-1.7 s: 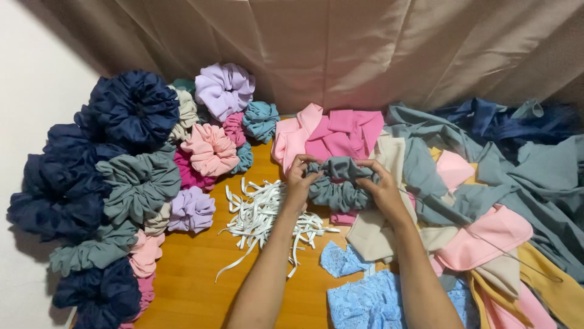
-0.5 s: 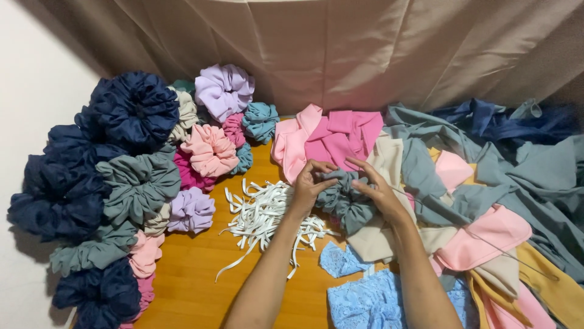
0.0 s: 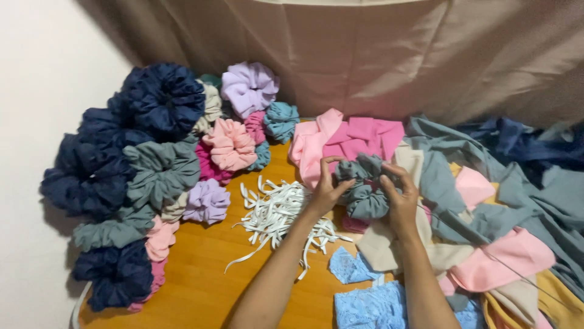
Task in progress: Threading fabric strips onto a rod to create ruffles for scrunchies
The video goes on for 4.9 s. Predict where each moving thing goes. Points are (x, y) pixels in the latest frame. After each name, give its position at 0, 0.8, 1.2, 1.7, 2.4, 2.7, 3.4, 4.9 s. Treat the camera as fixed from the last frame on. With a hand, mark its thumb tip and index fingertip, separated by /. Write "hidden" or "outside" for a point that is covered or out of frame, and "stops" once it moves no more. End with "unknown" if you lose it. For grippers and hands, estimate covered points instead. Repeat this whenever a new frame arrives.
gray-green scrunchie: (362, 186) (232, 61) (230, 72) (134, 112) (106, 145) stops
thin metal rod with looped ends: (491, 261) (491, 261) (491, 261) (491, 261) (466, 218) (458, 219) (466, 220) (452, 191)
light pink fabric strip: (312, 144) (312, 144) (312, 144) (312, 144) (312, 144) (312, 144) (330, 141) (381, 157)
left hand: (358, 186)/(343, 160) (239, 73)/(219, 42) (234, 79)/(206, 36) (176, 127)/(175, 128) (337, 185)/(342, 175) (337, 180)/(337, 163) (303, 148)/(302, 148) (313, 140)/(304, 124)
right hand: (382, 175)/(386, 163) (430, 190)/(432, 175) (426, 189)/(428, 173) (363, 177)/(362, 161) (399, 193)/(398, 184) (400, 196)/(398, 186) (404, 192)/(399, 182) (402, 176)/(399, 175)

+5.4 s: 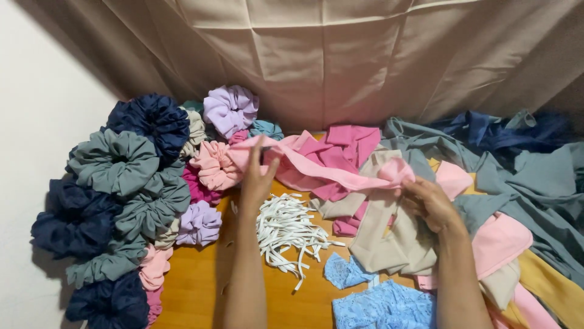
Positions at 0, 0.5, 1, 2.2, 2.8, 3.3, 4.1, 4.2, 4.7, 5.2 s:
thin metal rod with looped ends: (410, 200) (407, 206) (400, 207) (424, 200) (426, 202) (440, 196) (444, 201) (443, 202) (444, 210) (449, 221)
light pink fabric strip: (310, 166) (297, 171) (302, 173) (327, 195) (324, 196) (319, 198) (318, 198) (318, 199) (320, 205) (320, 212)
left hand: (279, 161)/(263, 137) (362, 203)/(356, 197) (349, 200)/(360, 198) (326, 204)/(321, 199) (326, 193)/(323, 189) (324, 193)/(326, 191) (322, 200)/(322, 189) (325, 201)/(323, 190) (321, 211)/(323, 195) (321, 209)/(316, 209)
right hand: (403, 182)/(399, 183) (383, 189)/(378, 182) (369, 208)/(363, 179) (396, 201)/(397, 195) (403, 197)/(395, 192) (436, 177)/(424, 148) (405, 203)/(394, 199) (400, 202)/(393, 199) (396, 203)/(386, 195) (400, 220)/(390, 219)

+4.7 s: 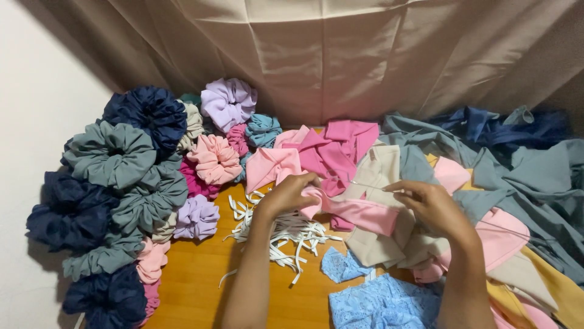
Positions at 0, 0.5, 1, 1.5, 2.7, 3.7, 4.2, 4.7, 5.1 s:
thin metal rod with looped ends: (442, 206) (446, 216) (446, 214) (446, 212) (449, 207) (451, 205) (451, 206) (454, 207) (466, 204)
light pink fabric strip: (319, 198) (319, 206) (322, 203) (324, 197) (325, 195) (330, 197) (331, 199) (335, 199) (340, 200)
left hand: (319, 206)/(322, 190) (320, 205)/(314, 204) (324, 200)/(324, 197) (329, 196)/(332, 187) (340, 194)/(335, 187) (344, 206)/(349, 190) (337, 195)/(344, 184) (348, 199)/(350, 192) (360, 200)/(358, 189)
right hand: (395, 198)/(385, 191) (397, 215)/(388, 214) (398, 209)/(388, 212) (402, 206)/(390, 207) (404, 204)/(394, 201) (416, 205)/(396, 200) (409, 205)/(393, 200) (412, 206)/(397, 202) (357, 214)/(364, 192)

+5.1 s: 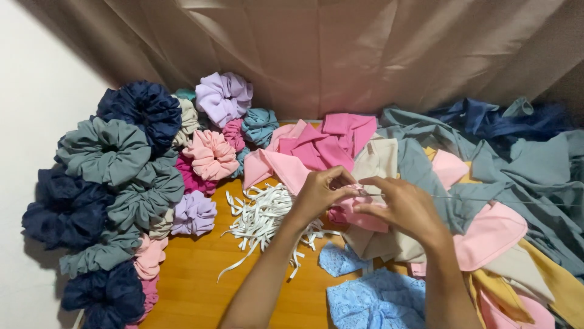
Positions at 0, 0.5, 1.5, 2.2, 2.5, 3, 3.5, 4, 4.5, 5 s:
thin metal rod with looped ends: (465, 198) (465, 200) (461, 215) (461, 213) (463, 209) (449, 214) (447, 211) (446, 209) (445, 209) (446, 216)
light pink fabric strip: (338, 195) (341, 195) (342, 191) (347, 193) (349, 202) (334, 195) (336, 202) (333, 197) (328, 199) (329, 203)
left hand: (358, 195)/(356, 184) (360, 199)/(347, 187) (349, 186)/(345, 177) (352, 187)/(351, 182) (360, 194)/(361, 189) (344, 184)/(343, 180) (356, 198)/(355, 192) (349, 202)/(342, 191) (363, 198)/(343, 194) (372, 208)/(353, 204)
right hand: (355, 209)/(363, 186) (364, 195)/(367, 196) (365, 186)/(370, 188) (362, 190)/(367, 192) (362, 198)/(364, 199) (404, 205)/(401, 212) (397, 206)/(389, 206) (401, 205)/(394, 209) (393, 204)/(387, 206) (384, 208)/(379, 210)

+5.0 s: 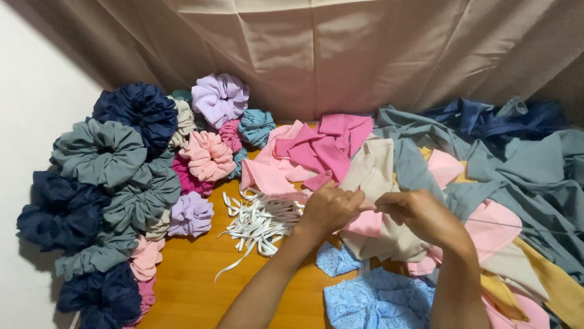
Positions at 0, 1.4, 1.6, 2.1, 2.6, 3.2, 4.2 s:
thin metal rod with looped ends: (445, 216) (444, 210) (445, 210) (437, 216) (435, 222) (445, 216) (436, 209)
light pink fabric strip: (328, 203) (315, 205) (316, 207) (330, 200) (315, 207) (309, 199) (308, 190)
left hand: (371, 208)/(352, 204) (356, 215)/(351, 216) (350, 223)/(364, 217) (348, 216)/(338, 188) (371, 225)/(356, 217) (374, 207)/(351, 206) (352, 187)/(337, 194)
right hand: (383, 208)/(378, 210) (402, 215)/(387, 214) (392, 215)/(384, 216) (392, 214)/(386, 218) (384, 218)/(375, 222) (421, 217)/(413, 217) (429, 221)/(415, 220)

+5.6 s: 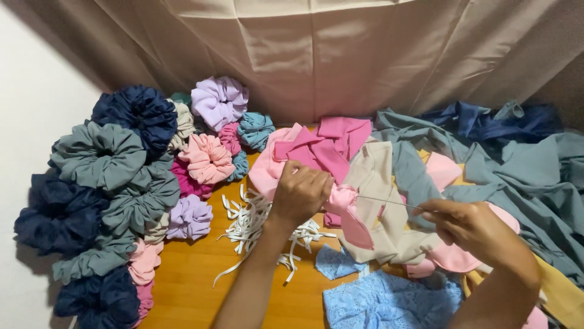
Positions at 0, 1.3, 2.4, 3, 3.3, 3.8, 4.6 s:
thin metal rod with looped ends: (433, 211) (433, 216) (432, 227) (425, 217) (421, 218) (391, 222) (431, 217)
light pink fabric strip: (308, 188) (315, 194) (300, 196) (298, 183) (298, 184) (304, 200) (340, 203)
left hand: (331, 177)/(325, 183) (331, 179)/(324, 182) (362, 199)/(353, 208) (344, 190)/(331, 190) (343, 186)/(337, 196) (376, 205)/(369, 217) (348, 186)/(331, 195)
right hand: (426, 220)/(414, 223) (432, 223)/(422, 217) (424, 229)/(417, 232) (452, 232)/(442, 227) (448, 232)/(439, 225) (406, 233)/(401, 235) (466, 233)/(454, 228)

